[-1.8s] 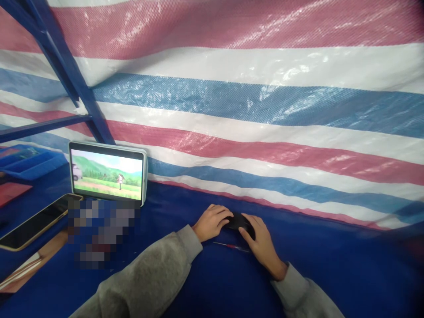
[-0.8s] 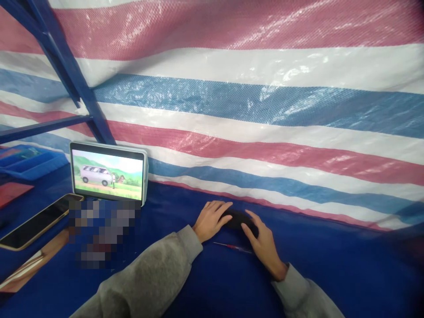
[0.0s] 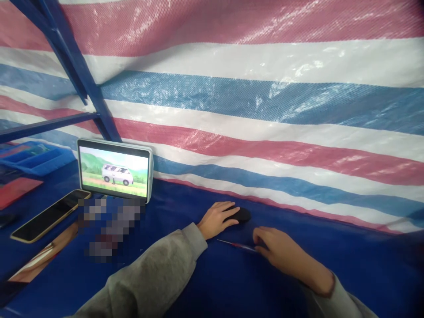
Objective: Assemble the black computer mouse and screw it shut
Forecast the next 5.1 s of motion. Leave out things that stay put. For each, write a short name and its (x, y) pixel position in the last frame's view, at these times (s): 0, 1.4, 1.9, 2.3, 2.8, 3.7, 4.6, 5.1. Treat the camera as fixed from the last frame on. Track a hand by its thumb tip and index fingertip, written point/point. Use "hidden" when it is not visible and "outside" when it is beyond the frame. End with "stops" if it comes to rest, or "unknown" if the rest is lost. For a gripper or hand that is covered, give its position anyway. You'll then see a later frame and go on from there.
small screwdriver with red and clear handle: (238, 246) (257, 210) (257, 211) (259, 209) (261, 211) (258, 212) hidden hidden
right hand: (257, 247)/(254, 247) (262, 202)/(258, 203) (262, 208)/(248, 202) (262, 204)/(253, 199) (264, 199)/(255, 195) (259, 201)/(247, 197) (261, 203)/(252, 198) (261, 202)/(253, 198)

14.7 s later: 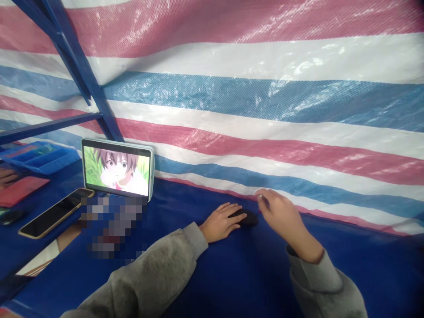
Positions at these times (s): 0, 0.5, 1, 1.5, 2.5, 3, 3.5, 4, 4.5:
black mouse top shell: (246, 218) (248, 219) (248, 219) (248, 219) (239, 213) (242, 221) (242, 222) (244, 215) (243, 209)
small screwdriver with red and clear handle: hidden hidden hidden (267, 206) (235, 246) stops
left hand: (240, 227)/(248, 216) (238, 225)/(248, 216) (237, 225)/(249, 216) (237, 225)/(249, 215) (235, 211)/(237, 205) (236, 214)/(240, 207) (235, 235)/(241, 209) (239, 223)/(241, 203) (233, 210)/(234, 193)
right hand: (263, 199)/(256, 197) (266, 200)/(258, 196) (267, 201)/(258, 194) (273, 200)/(262, 193) (252, 249)/(246, 247) (244, 228)/(242, 211) (242, 230)/(243, 214) (251, 216)/(251, 208) (256, 214)/(254, 206)

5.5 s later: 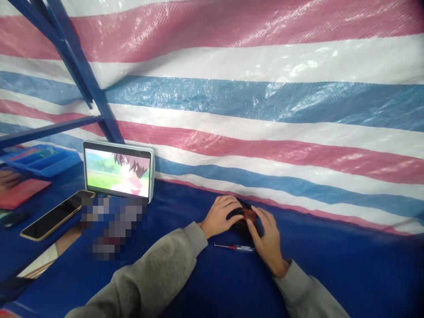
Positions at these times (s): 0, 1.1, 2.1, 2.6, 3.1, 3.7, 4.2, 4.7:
right hand: (251, 220)/(252, 208) (252, 220)/(252, 207) (255, 220)/(251, 219) (254, 219)/(252, 210) (251, 220)/(252, 207) (252, 221)/(253, 208) (255, 221)/(252, 224) (266, 218)/(258, 216)

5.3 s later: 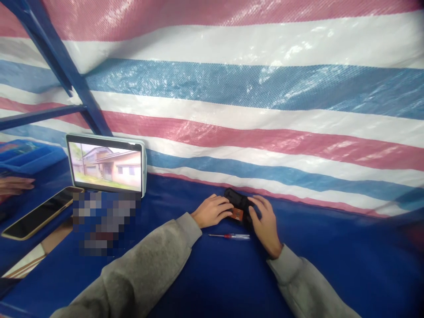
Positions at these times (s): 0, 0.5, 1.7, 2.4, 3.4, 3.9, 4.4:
black mouse top shell: (240, 201) (242, 200) (245, 204) (243, 207) (243, 209) stops
left hand: (233, 213)/(234, 208) (236, 213)/(238, 209) (237, 212)/(241, 192) (237, 225)/(243, 193) (236, 223)/(243, 200) stops
right hand: (252, 206)/(249, 199) (249, 208)/(248, 205) (267, 208)/(259, 212) (250, 218)/(250, 201) (246, 220)/(245, 205) stops

